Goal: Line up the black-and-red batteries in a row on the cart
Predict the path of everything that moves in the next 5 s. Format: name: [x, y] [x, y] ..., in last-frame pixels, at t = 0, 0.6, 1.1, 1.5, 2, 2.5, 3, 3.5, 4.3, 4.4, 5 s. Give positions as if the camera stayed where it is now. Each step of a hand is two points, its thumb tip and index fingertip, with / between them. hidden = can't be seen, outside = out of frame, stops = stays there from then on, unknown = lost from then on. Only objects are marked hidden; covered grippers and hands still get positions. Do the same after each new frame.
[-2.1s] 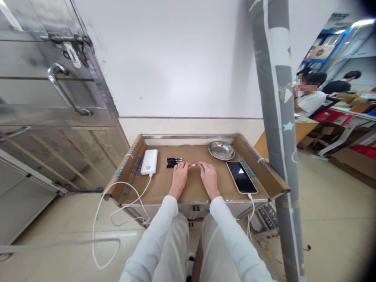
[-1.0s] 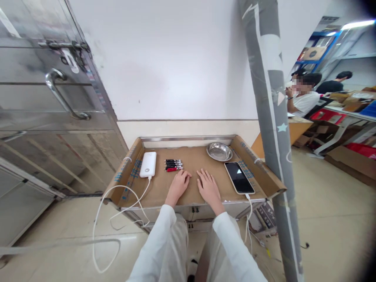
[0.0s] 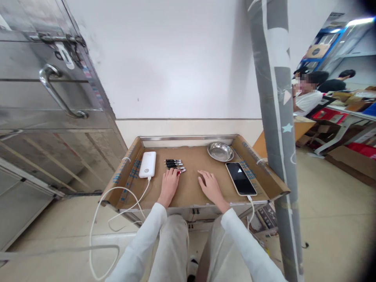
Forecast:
red pen: [178, 170] [193, 160] [196, 166] [194, 166] [195, 166] [193, 163] stops
black pen: [174, 166] [174, 166] [174, 166] [174, 166] [174, 166] [174, 166] [175, 168] [195, 166] [189, 168] [191, 168] [194, 167]
left hand: [178, 174]/[179, 172] [195, 159]/[195, 155] [191, 164]/[194, 163] [193, 175]/[193, 172] [191, 169]/[189, 169] [188, 167]/[188, 167] [172, 173]/[171, 171] [192, 165]/[191, 161] [187, 170]/[189, 167] [187, 171]/[190, 167] [189, 168]/[190, 168]
right hand: [201, 178]/[198, 172] [198, 163]/[194, 164] [195, 169]/[192, 168] [197, 176]/[195, 175] [200, 170]/[197, 171] [200, 167]/[197, 167] [196, 170]/[193, 169] [196, 166]/[194, 165] [194, 175]/[188, 168] [194, 176]/[190, 169] [200, 168]/[198, 168]

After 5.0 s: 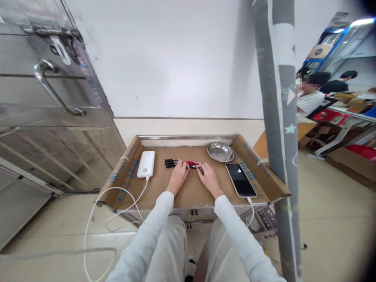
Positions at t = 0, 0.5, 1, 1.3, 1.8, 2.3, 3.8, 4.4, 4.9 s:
black pen: [172, 165] [172, 166] [180, 170] [191, 168] [190, 171] hidden [192, 167] stops
black pen: [172, 162] [172, 162] [172, 162] [172, 162] [172, 162] [172, 162] [172, 162] [172, 162] [184, 171]
left hand: [188, 168]/[189, 168] [171, 168]/[173, 163] [177, 173]/[178, 171] [192, 169]/[192, 164] [185, 171]/[186, 169] [196, 176]/[199, 172] [188, 170]/[189, 171] [173, 165]/[171, 161] [182, 173]/[182, 171]

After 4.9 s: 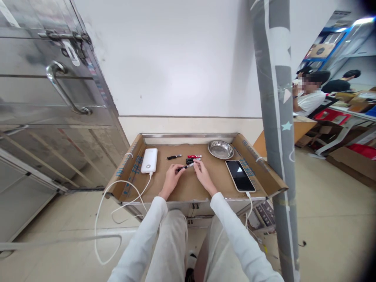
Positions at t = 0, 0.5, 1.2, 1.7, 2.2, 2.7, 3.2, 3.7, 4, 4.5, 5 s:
black pen: [186, 167] [188, 161] [194, 167] stops
black pen: [175, 157] [175, 157] [175, 157] [175, 157] [175, 157] [175, 157] [192, 167] [189, 166] stops
left hand: [183, 169]/[184, 168] [181, 156]/[181, 154] [193, 171]/[196, 167] [190, 171]/[192, 171] [189, 167]/[188, 167] [176, 161]/[175, 154] [189, 170]/[191, 166] [187, 167]/[188, 159] [185, 166]/[188, 159] [182, 166]/[185, 162] [181, 166]/[184, 162]
right hand: [194, 164]/[193, 161] [198, 167]/[196, 164] [197, 170]/[196, 166] [198, 169]/[193, 164] [199, 167]/[199, 166] [201, 167]/[199, 168] [199, 168]/[195, 157] [196, 170]/[192, 163] [198, 170]/[194, 162] [197, 169]/[195, 166] [197, 169]/[194, 166]

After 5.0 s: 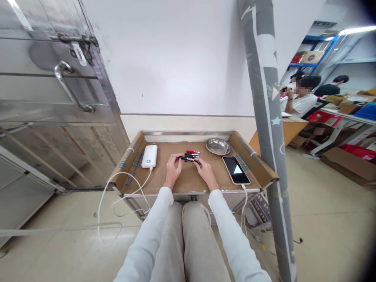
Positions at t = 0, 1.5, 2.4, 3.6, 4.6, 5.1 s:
left hand: [180, 159]/[183, 156] [180, 159]/[183, 154] [180, 159]/[183, 155] [187, 164]/[188, 164] [177, 157]/[177, 157] [187, 162]/[189, 162]
right hand: [196, 163]/[193, 160] [194, 164]/[192, 161] [198, 161]/[195, 160] [197, 164]/[194, 165] [204, 160]/[201, 158] [198, 164]/[194, 163]

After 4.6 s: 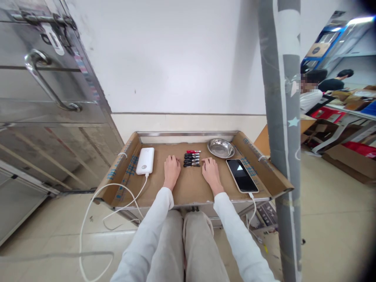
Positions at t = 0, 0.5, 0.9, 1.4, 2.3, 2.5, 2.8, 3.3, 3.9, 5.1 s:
black pen: [192, 165] [192, 165] [192, 164] [192, 164] [192, 163] [192, 163] [192, 165] [191, 160] [172, 159] [172, 158]
left hand: [176, 161]/[177, 161] [188, 167]/[189, 167] [187, 163]/[189, 162] [187, 161]/[189, 157] [191, 164]/[193, 160] [191, 165]/[193, 161] [194, 167]/[194, 167] [192, 165]/[193, 163] [177, 160]/[179, 158] [192, 166]/[196, 160]
right hand: [206, 164]/[203, 162] [199, 169]/[196, 167] [199, 164]/[198, 166] [201, 167]/[200, 168] [195, 165]/[193, 163] [201, 163]/[199, 161] [203, 163]/[202, 163] [198, 166]/[194, 158] [201, 166]/[197, 162] [203, 162]/[201, 161]

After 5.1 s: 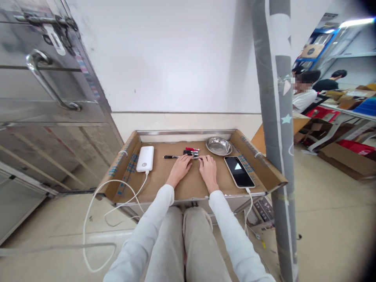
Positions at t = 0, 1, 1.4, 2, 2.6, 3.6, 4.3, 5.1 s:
black pen: [191, 154] [190, 155] [190, 155] [190, 154] [190, 155] [189, 161] [171, 162] [172, 162]
black pen: [191, 157] [172, 160] stops
left hand: [191, 163]/[194, 158] [175, 161]/[177, 159] [184, 161]/[186, 158] [189, 159]/[188, 159] [190, 160]/[190, 160] [190, 163]/[190, 162] [176, 163]/[178, 160] [188, 158]/[191, 157]
right hand: [201, 160]/[199, 159] [191, 162]/[187, 155] [196, 160]/[193, 156] [196, 159]/[195, 159] [194, 159]/[193, 160] [196, 163]/[192, 159] [193, 160]/[188, 154] [196, 157]/[195, 158]

